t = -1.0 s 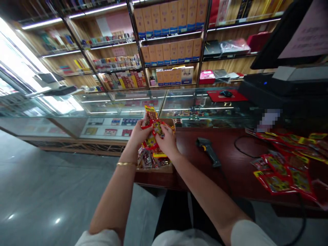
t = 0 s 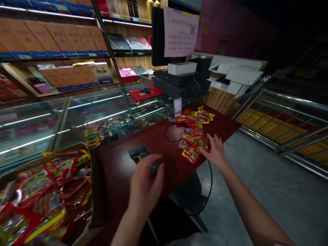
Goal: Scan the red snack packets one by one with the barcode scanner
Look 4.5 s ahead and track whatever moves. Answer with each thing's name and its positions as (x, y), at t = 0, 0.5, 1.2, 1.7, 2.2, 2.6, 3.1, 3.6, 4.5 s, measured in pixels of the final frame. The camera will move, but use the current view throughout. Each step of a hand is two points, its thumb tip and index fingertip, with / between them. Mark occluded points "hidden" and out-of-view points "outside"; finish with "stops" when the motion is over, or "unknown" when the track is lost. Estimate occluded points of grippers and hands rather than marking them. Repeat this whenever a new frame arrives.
small bunch of red snack packets: (189, 146) (192, 145) (192, 143) (27, 215) outside outside hidden hidden hidden
handful of red and yellow snack packets: (200, 142) (198, 142) (212, 139) (127, 157) (56, 217) (55, 226) (44, 240) hidden hidden
left hand: (156, 170)/(156, 157) (195, 158)/(191, 138) (182, 149)/(186, 143) (34, 233)/(7, 223) outside (19, 245)/(11, 225) (15, 226)/(21, 203) unknown
right hand: (198, 146)/(205, 135) (195, 138)/(200, 133) (208, 133)/(209, 132) (116, 159)/(120, 152) (43, 242)/(36, 216) (62, 198)/(52, 191) (130, 182)/(124, 181) (202, 112)/(206, 109) (198, 119)/(199, 119)

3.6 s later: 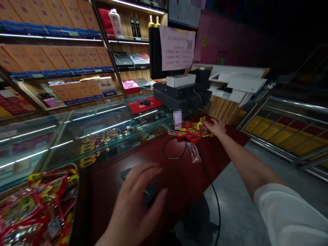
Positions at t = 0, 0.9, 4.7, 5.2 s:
pile of yellow-edged snack packets: (196, 129) (196, 131) (43, 219) (43, 219)
slim clear snack packet: (173, 133) (173, 133) (176, 134) (110, 154)
right hand: (206, 124)/(210, 120) (201, 131)/(203, 131) (176, 136)/(178, 132) (102, 163)/(102, 148)

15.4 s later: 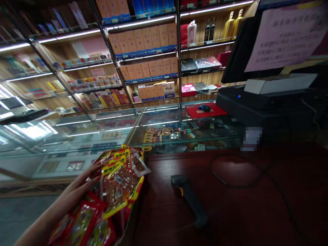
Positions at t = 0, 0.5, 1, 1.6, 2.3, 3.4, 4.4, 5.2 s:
black barcode scanner: (188, 197) (188, 197) (186, 193) (224, 204) (218, 213) (223, 212) outside outside
small red snack packet: hidden outside outside outside (86, 225) (50, 221) (179, 203) (170, 192)
left hand: (97, 181)/(102, 169) (93, 177)/(101, 169) outside outside outside/(86, 222) (54, 240)/(63, 224) (172, 208)/(172, 189) (177, 200)/(172, 189)

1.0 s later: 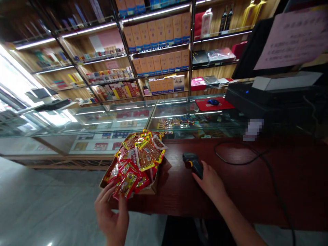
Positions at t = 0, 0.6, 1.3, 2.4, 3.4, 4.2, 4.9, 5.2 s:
black barcode scanner: (194, 164) (222, 169) (217, 174) (221, 174) (233, 194) (226, 193) (227, 198) (226, 198)
small red snack packet: (128, 182) (128, 182) (135, 166) (121, 158) (190, 168) (183, 161) stops
left hand: (122, 194)/(115, 186) (136, 196)/(126, 180) (136, 176)/(135, 166) (126, 166)/(126, 162) (184, 170)/(184, 159) (188, 165)/(184, 160) (185, 162)/(184, 158) (183, 161)/(181, 158)
right hand: (195, 173)/(199, 162) (217, 179)/(216, 173) (218, 179)/(216, 174) (216, 179)/(215, 175) (232, 202)/(232, 210) (226, 200)/(223, 206) (226, 207)/(227, 215) (226, 208)/(228, 221)

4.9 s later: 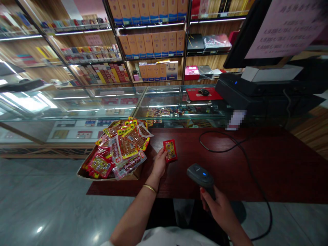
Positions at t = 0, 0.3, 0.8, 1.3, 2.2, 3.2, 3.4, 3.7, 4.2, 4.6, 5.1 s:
black barcode scanner: (203, 180) (202, 181) (204, 179) (202, 178) (201, 177) (194, 172) (198, 174) (229, 188) (245, 195) (206, 176) (203, 178)
small red snack packet: (170, 150) (168, 149) (169, 149) (169, 149) (170, 150) (171, 149) (171, 150) (215, 152) (261, 157) stops
left hand: (168, 150)/(169, 146) (167, 149)/(166, 146) (166, 149)/(165, 146) (168, 149)/(167, 146) (168, 149)/(167, 146) (169, 150)/(169, 146) (171, 150)/(171, 146) (216, 153)/(215, 149) (236, 156)/(234, 153) (128, 161)/(128, 154) (132, 174)/(134, 165)
right hand: (201, 188)/(201, 195) (201, 189)/(201, 199) (202, 188)/(204, 199) (200, 186)/(202, 194) (199, 185)/(200, 192) (193, 178)/(193, 186) (198, 179)/(197, 185) (229, 193)/(222, 198) (246, 203)/(234, 207) (202, 184)/(203, 190) (198, 188)/(200, 194)

